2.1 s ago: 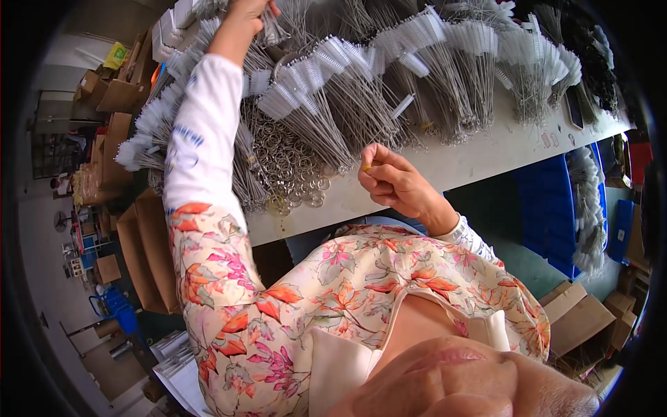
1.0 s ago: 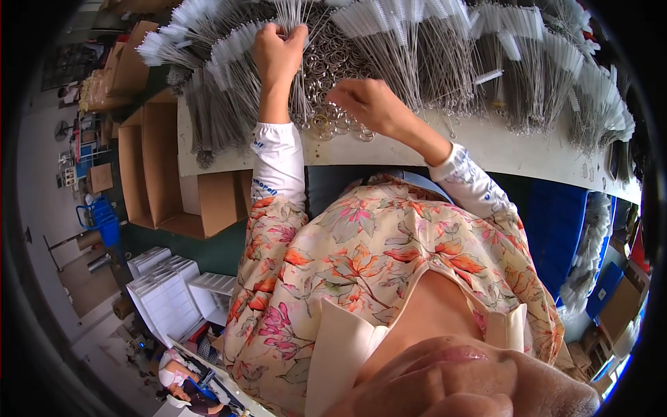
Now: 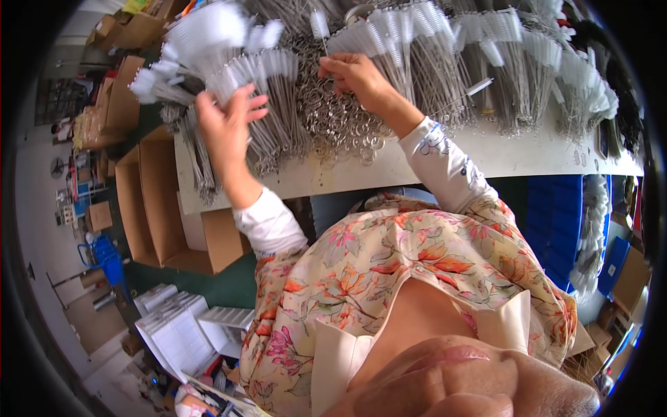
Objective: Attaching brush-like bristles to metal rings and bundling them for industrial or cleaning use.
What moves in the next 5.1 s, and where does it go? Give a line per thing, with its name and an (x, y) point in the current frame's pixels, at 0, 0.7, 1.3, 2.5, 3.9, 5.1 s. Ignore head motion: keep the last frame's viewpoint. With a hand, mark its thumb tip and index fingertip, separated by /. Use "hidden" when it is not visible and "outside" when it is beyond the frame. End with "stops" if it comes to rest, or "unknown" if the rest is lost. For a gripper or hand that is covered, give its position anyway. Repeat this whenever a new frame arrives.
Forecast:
large bundle of white wire brushes: (221, 65) (213, 90) (263, 77) (204, 35) hidden hidden
yellow rubber band: hidden (270, 151) (295, 144) hidden hidden hidden
left hand: (243, 87)/(232, 88) (220, 92)/(241, 65) (274, 69)/(295, 53) outside/(207, 11) (335, 155)/(327, 153) (379, 135)/(373, 133)
right hand: (322, 60)/(323, 74) outside (328, 152)/(314, 146) (428, 139)/(431, 162) (413, 159)/(413, 175) (441, 152)/(447, 171)

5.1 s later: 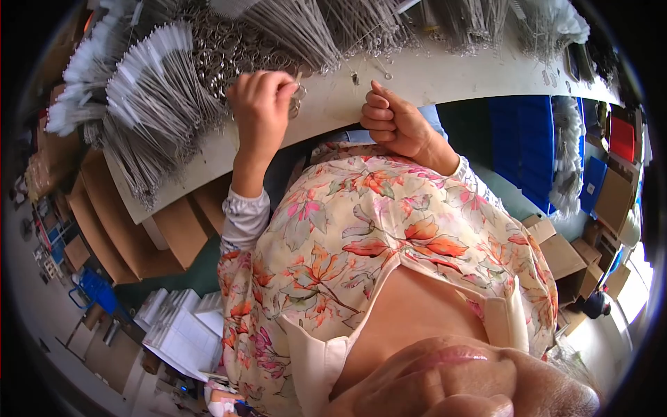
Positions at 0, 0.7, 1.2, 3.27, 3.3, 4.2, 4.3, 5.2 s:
small bunch of white wire brushes: hidden hidden hidden hidden hidden (105, 5) (106, 3) (135, 8)
left hand: (296, 84)/(288, 84) (208, 133)/(212, 130) (128, 182)/(131, 181) (208, 9)/outside (201, 10)/outside (131, 7)/(114, 13) (125, 6)/(116, 11) (145, 14)/(145, 21)
right hand: (374, 86)/(386, 106) outside unknown

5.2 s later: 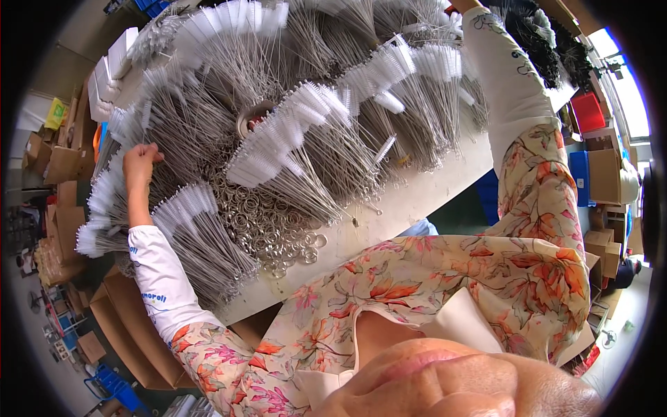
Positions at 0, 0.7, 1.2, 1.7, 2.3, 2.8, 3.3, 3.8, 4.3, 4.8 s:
small bunch of white wire brushes: (144, 136) (128, 168) (160, 211) (189, 174) (367, 232) (416, 223) (422, 197) (351, 245) (360, 241) (311, 253)
metal ring: hidden hidden hidden hidden hidden hidden (321, 233) (310, 251) (305, 274) (302, 263)
left hand: (154, 144)/(155, 151) (131, 187)/(144, 177) (166, 243)/(181, 234) (233, 193)/(229, 176) (368, 225)/(367, 220) (367, 258)/(362, 249) (323, 235)/(322, 230) (297, 252)/(299, 239) (307, 280)/(302, 263) (301, 270)/(293, 260)
right hand: outside (296, 19)/(300, 6) outside outside/(272, 4) (367, 177)/(353, 193) (378, 240)/(374, 239) (376, 220)/(376, 217) (322, 271)/(320, 267) (327, 286)/(320, 284) (310, 271)/(310, 270)

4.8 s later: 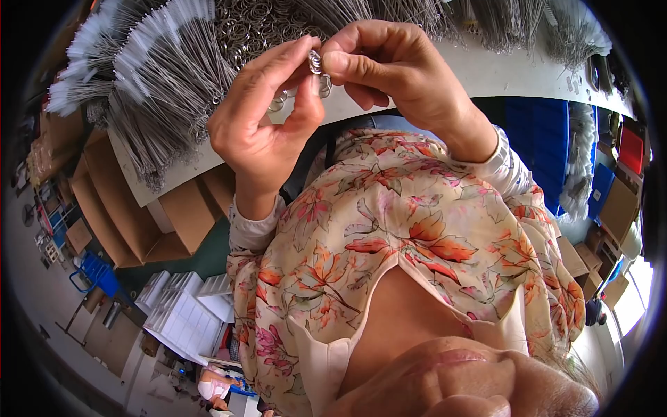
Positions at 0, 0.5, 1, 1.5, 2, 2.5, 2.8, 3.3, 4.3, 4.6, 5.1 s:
small bunch of white wire brushes: (329, 67) (329, 80) (320, 84) (392, 79) stops
metal ring: (315, 63) (310, 72) (308, 69) (322, 107) (318, 103) stops
second small bunch of white wire brushes: hidden hidden hidden hidden (154, 77) (135, 118) (132, 116) (122, 149) (352, 22) (481, 63) (462, 109)
left hand: (310, 73)/(303, 42) (310, 82)/(305, 50) (301, 74)/(303, 44) (180, 48)/(167, 58) (121, 76)/(125, 73) (149, 120)/(146, 124) (143, 120)/(145, 126) (132, 151)/(132, 143) outside (444, 73)/(454, 58) (419, 106)/(422, 88)
right hand: (327, 61)/(326, 70) (335, 76)/(333, 83) (333, 81)/(329, 81) (348, 100)/(341, 88) outside unknown

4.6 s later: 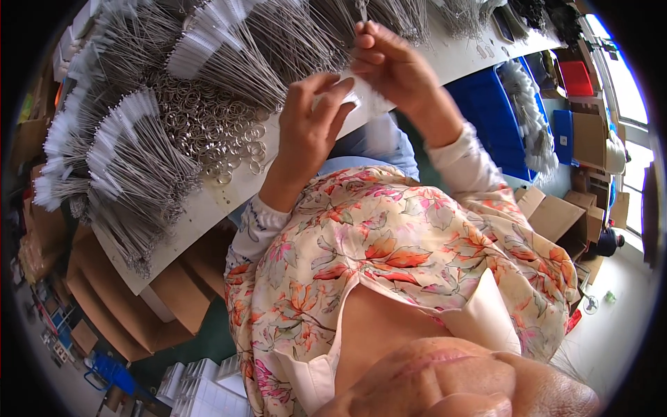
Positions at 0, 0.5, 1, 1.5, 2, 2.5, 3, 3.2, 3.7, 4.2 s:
small bunch of white wire brushes: (346, 102) (346, 102) (346, 102) (253, 167) (278, 170) (257, 183) (243, 188) (247, 192) (200, 258) hidden
metal ring: (256, 167) (256, 167) (253, 171) (236, 175) (233, 176) (226, 165) (223, 183) (219, 203) (165, 251) hidden
second small bunch of white wire brushes: (373, 78) (379, 126) (395, 102) (298, 143) (252, 163) (249, 166) (242, 185) (245, 199) (201, 261) hidden
left hand: (346, 102)/(347, 85) (338, 140)/(334, 123) (254, 171)/(247, 175) (231, 179)/(227, 163) (234, 181)/(210, 164) (220, 173)/(207, 149) (213, 184)/(219, 176) (207, 207)/(211, 193) (155, 271)/(160, 254) (249, 216)/(244, 212)
right hand: (373, 32)/(362, 41) (350, 136)/(347, 139) (349, 114)/(344, 112) (271, 173)/(264, 168) (249, 161)/(245, 166) (245, 170)/(242, 163) (243, 178)/(242, 175) (241, 196)/(238, 194) (223, 210)/(212, 202) (305, 175)/(305, 172)

